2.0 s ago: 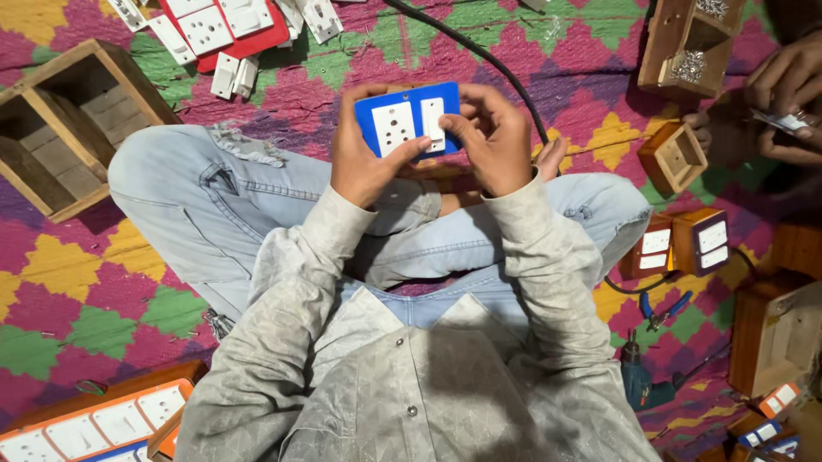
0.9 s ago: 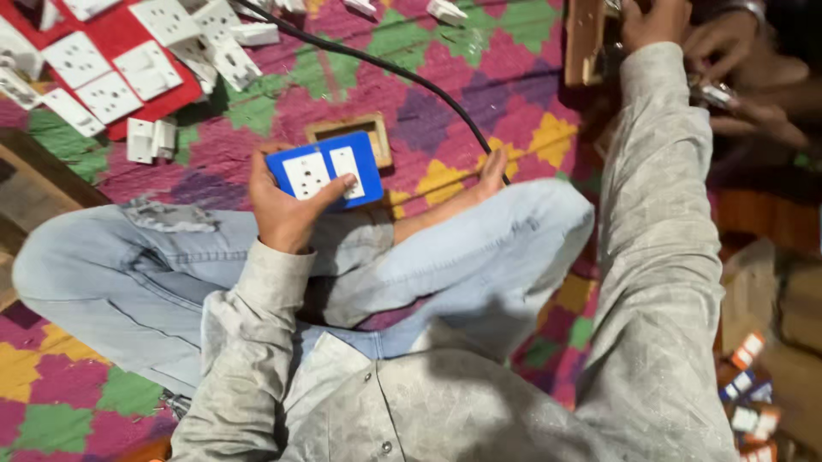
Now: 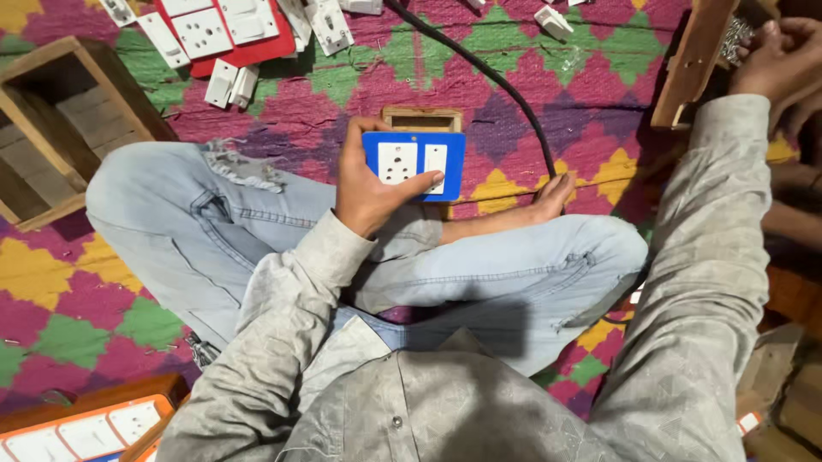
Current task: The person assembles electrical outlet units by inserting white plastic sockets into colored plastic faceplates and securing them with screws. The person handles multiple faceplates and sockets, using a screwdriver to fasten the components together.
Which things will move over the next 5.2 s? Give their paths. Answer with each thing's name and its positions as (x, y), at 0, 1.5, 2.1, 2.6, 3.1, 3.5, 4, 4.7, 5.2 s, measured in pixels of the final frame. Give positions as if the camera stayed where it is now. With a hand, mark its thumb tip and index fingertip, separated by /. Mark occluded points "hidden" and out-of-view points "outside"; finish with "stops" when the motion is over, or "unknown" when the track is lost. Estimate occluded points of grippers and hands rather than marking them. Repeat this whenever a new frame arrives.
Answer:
blue faceplate with white socket and switch: (414, 166) (404, 158) (404, 161) (409, 160) (417, 160) (421, 167) (408, 160) (427, 160) (458, 164)
left hand: (436, 177)/(387, 135) (428, 164)/(368, 128) (429, 167)/(371, 131) (430, 170)/(378, 139) (430, 181)/(391, 146) (440, 190)/(393, 144) (436, 178)/(376, 135) (451, 201)/(393, 124) (460, 198)/(453, 141)
right hand: (778, 10)/(799, 12) (497, 125)/(494, 122) (470, 147)/(474, 149) (440, 155)/(443, 151) (439, 161)/(456, 159) (445, 161)/(473, 144) (439, 151)/(442, 118) (459, 145)/(461, 116) (483, 140)/(474, 118)

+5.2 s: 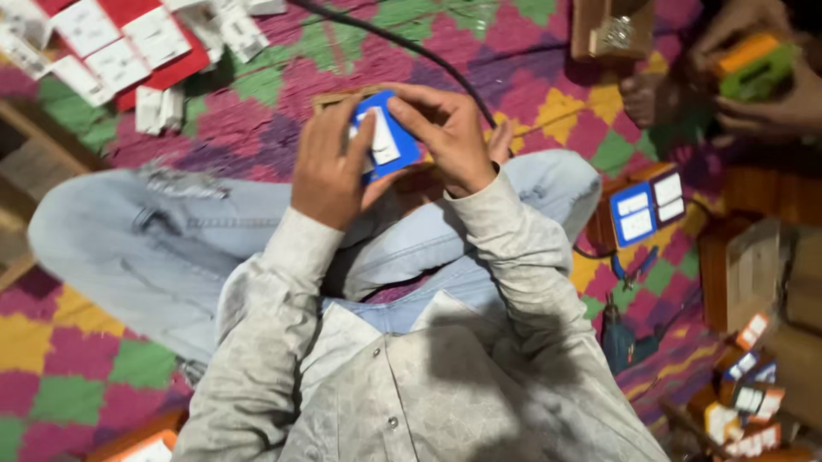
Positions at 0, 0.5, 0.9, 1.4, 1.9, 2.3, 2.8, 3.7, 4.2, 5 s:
blue faceplate with white socket and switch: (383, 136) (330, 109) (325, 115) (329, 124) (315, 120) (318, 127) (327, 126) (316, 127) stops
left hand: (396, 170)/(368, 113) (328, 118)/(322, 102) (298, 105)/(324, 88) (285, 108)/(335, 93) (258, 104)/(324, 83) (262, 110)/(331, 91) (271, 112)/(333, 99) (262, 111)/(315, 91) (255, 114)/(308, 91) (253, 113)/(308, 91)

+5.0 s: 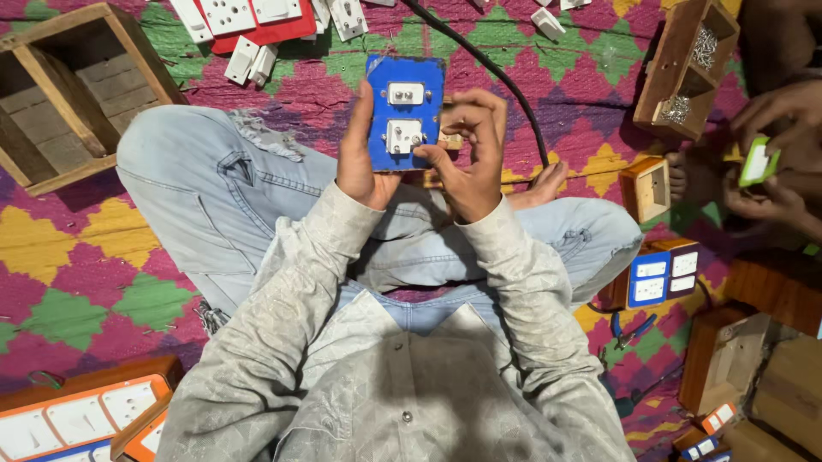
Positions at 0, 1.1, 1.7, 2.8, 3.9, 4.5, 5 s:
blue faceplate with white socket and switch: (406, 114) (411, 116) (419, 121) (449, 143) (435, 155) (431, 151) (437, 149)
left hand: (356, 86)/(410, 80) (368, 96)/(416, 92) (382, 113)/(418, 100) (468, 179)/(454, 112) (449, 153)/(435, 110) (435, 135)/(425, 110) (443, 132)/(432, 109)
right hand: (414, 148)/(442, 115) (416, 150)/(448, 104) (419, 147)/(452, 113) (467, 128)/(459, 117) (497, 120)/(500, 100) (697, 42)/(714, 34) (726, 38)/(734, 28)

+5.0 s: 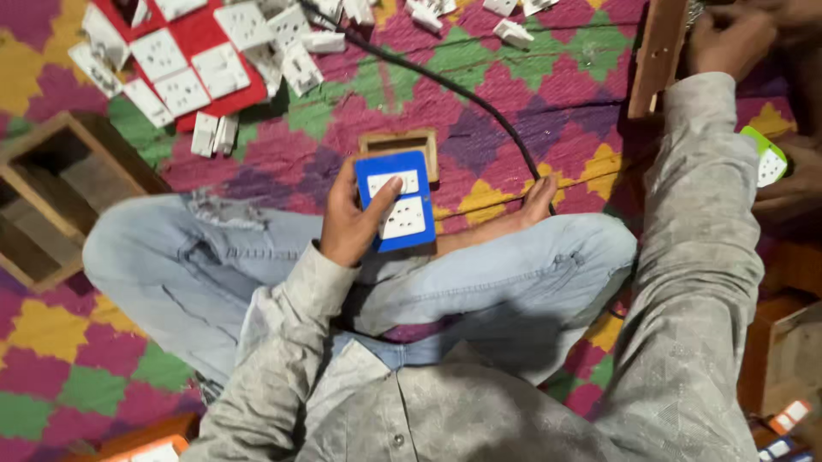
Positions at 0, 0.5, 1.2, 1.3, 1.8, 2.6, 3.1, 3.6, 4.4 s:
blue faceplate with white socket and switch: (396, 200) (381, 202) (381, 200) (383, 201) (387, 202) (423, 218) (363, 171) (375, 170) (358, 177)
left hand: (398, 184)/(386, 161) (383, 185)/(369, 161) (386, 190)/(364, 166) (388, 192)/(364, 166) (395, 193)/(369, 155) (447, 266)/(420, 186) (307, 168)/(374, 140) (317, 160)/(390, 139) (293, 164)/(378, 148)
right hand: (711, 20)/(718, 8) (502, 169)/(499, 164) (413, 191)/(413, 181) (415, 191)/(413, 183) (419, 191)/(434, 182) (437, 184)/(438, 167) (709, 81)/(726, 74) (672, 91)/(681, 84) (483, 152)/(488, 146)

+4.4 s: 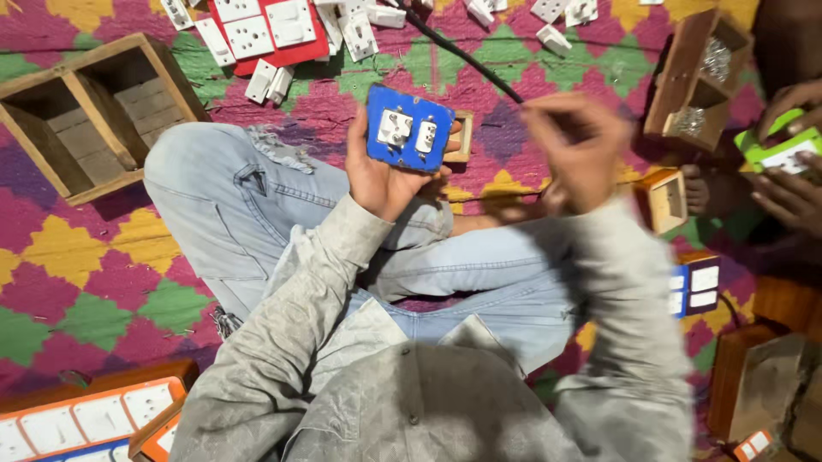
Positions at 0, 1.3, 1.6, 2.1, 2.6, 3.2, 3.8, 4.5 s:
blue faceplate with white socket and switch: (410, 130) (438, 166) (431, 170) (427, 165) (433, 149) (437, 140) stops
left hand: (354, 106)/(433, 106) (411, 125)/(443, 134) (415, 112)/(438, 124) (395, 112)/(423, 114) (401, 118)/(440, 124) (397, 111)/(451, 114) stops
right hand: (531, 118)/(537, 112) (439, 143)/(436, 134) (425, 147)/(421, 133) (435, 137)/(431, 120) (442, 140)/(435, 116) (452, 139)/(457, 122) (456, 135)/(463, 126) (454, 138)/(456, 112)

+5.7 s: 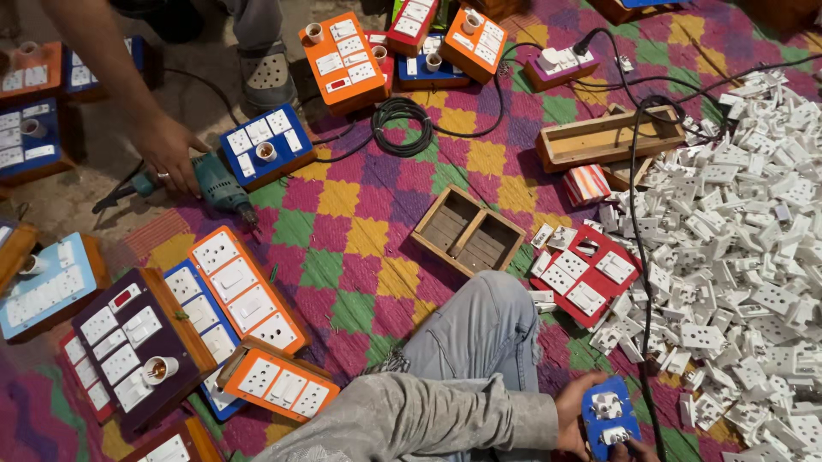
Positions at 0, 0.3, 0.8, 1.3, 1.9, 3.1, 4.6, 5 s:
blue faceplate with white socket and switch: (610, 417) (609, 417) (635, 430) (655, 438) (648, 445) (627, 428) (613, 427) (613, 422)
left hand: (608, 373)/(631, 409) (607, 374)/(629, 411) (624, 390)/(642, 424) (608, 337)/(616, 331) (602, 327)/(605, 319) (625, 432)/(604, 436) (596, 379)/(622, 416) (595, 375)/(618, 411)
right hand: (615, 409)/(629, 399) (608, 412)/(631, 397) (631, 427)/(647, 420) (642, 445)/(645, 448) (628, 434)/(633, 436) (621, 426)/(626, 426) (617, 442)/(625, 444) (618, 439)/(627, 444)

